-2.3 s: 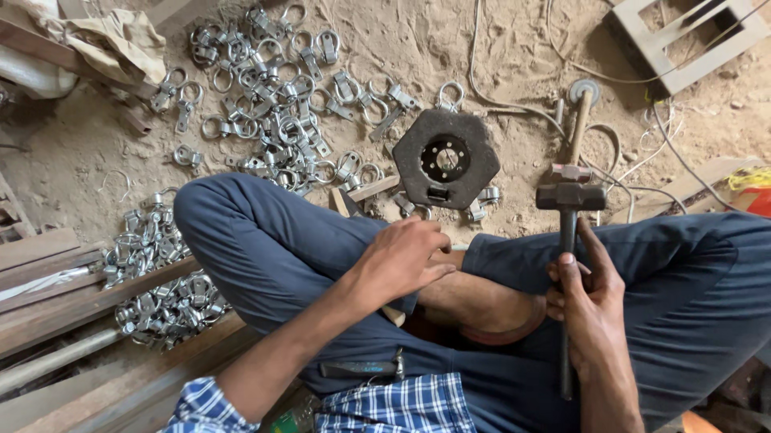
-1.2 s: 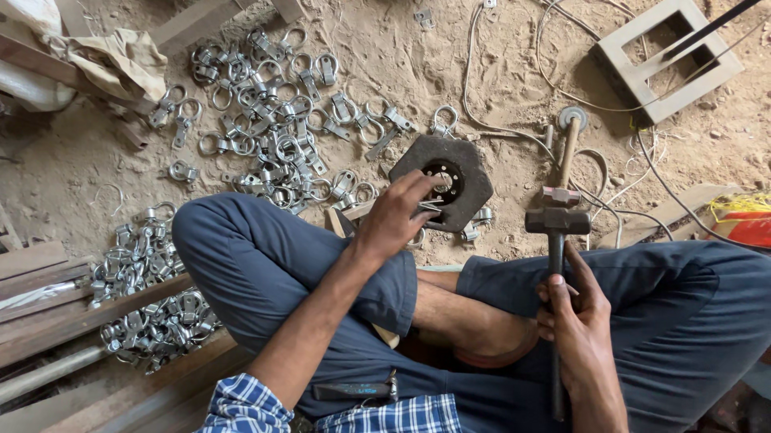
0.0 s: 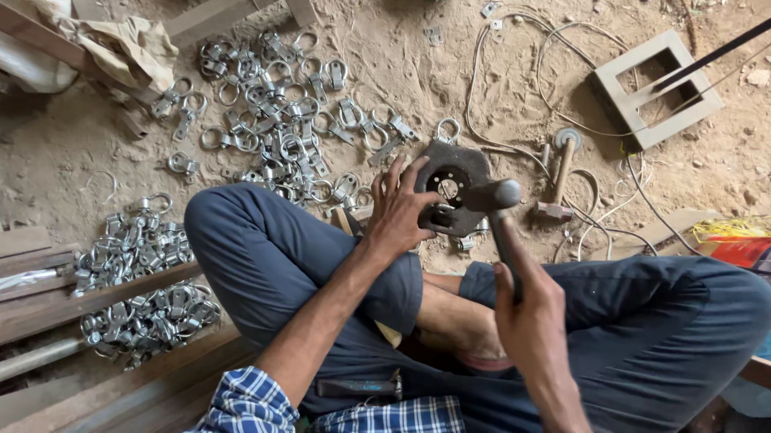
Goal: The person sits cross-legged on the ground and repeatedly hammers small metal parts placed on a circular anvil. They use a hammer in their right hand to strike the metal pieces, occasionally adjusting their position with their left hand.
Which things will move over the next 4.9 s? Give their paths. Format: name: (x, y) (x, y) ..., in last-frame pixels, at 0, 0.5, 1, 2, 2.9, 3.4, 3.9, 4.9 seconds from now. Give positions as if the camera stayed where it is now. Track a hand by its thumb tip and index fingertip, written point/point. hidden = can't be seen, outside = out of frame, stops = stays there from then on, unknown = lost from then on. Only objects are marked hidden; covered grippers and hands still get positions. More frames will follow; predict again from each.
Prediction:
dark-handled steel hammer: (502, 235) (517, 234) (502, 221) (514, 275) (536, 291) (532, 278) (494, 227) (521, 237)
left hand: (434, 239)/(440, 206) (445, 234)/(434, 214) (442, 240)/(438, 210) (440, 236)/(435, 210) (452, 232)/(444, 205) (450, 238)/(445, 208) (449, 239)/(443, 209) (450, 162)/(445, 149)
right hand: (499, 267)/(509, 217) (514, 261)/(525, 217) (497, 250)/(511, 211) (508, 305)/(523, 265) (532, 314)/(546, 279) (529, 303)/(540, 268) (495, 264)/(502, 219) (517, 266)/(527, 227)

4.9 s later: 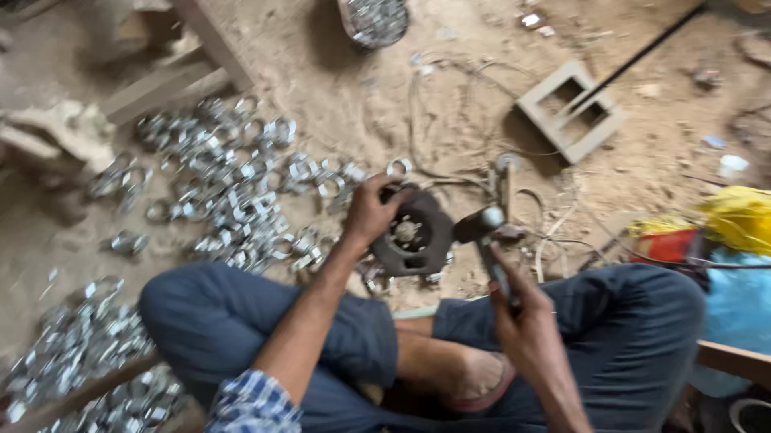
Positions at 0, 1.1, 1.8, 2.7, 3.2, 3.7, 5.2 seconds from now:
dark-handled steel hammer: (489, 255) (433, 164) (445, 198) (425, 215) (471, 226) (476, 224) (464, 222)
small metal plate with a hole: hidden (412, 179) (424, 196) (402, 173) (388, 160) (358, 169) (400, 192)
left hand: (412, 192)/(405, 181) (425, 221)/(410, 179) (418, 224)/(410, 183) (423, 225)/(411, 186) (388, 172)/(386, 155) (347, 159)/(366, 151) (398, 190)/(382, 174)
right hand: (490, 283)/(492, 245) (449, 186)/(438, 162) (452, 222)/(447, 189) (440, 240)/(432, 202) (469, 250)/(477, 212) (474, 246)/(484, 210) (465, 255)/(471, 221)

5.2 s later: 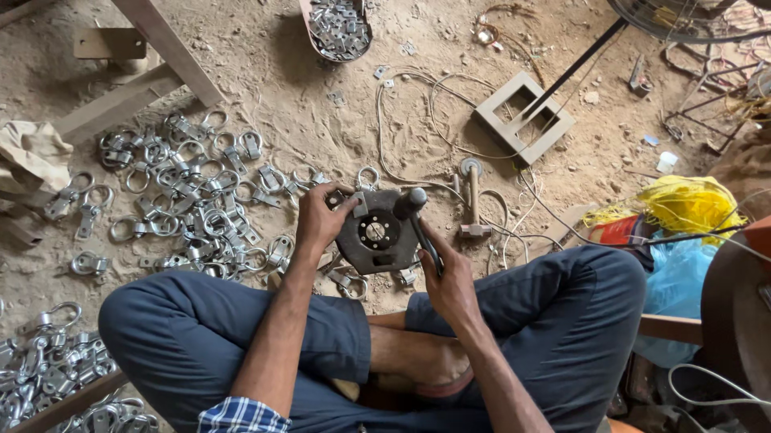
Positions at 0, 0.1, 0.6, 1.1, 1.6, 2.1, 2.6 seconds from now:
dark-handled steel hammer: (418, 226) (419, 227) (418, 226) (403, 224) (376, 220) (401, 262) (388, 266)
small metal plate with a hole: (359, 204) (360, 204) (358, 204) (359, 204) (336, 206) (315, 208) hidden
left hand: (357, 202)/(341, 188) (357, 199)/(343, 187) (351, 201)/(341, 196) (317, 178)/(317, 182) (320, 188)/(320, 189) (327, 187)/(332, 186) outside/(222, 40)
right hand: (422, 256)/(425, 224) (420, 253)/(422, 220) (418, 248)/(421, 219) (408, 247)/(406, 213) (389, 243)/(376, 204) (399, 285)/(402, 249) (384, 284)/(388, 251)

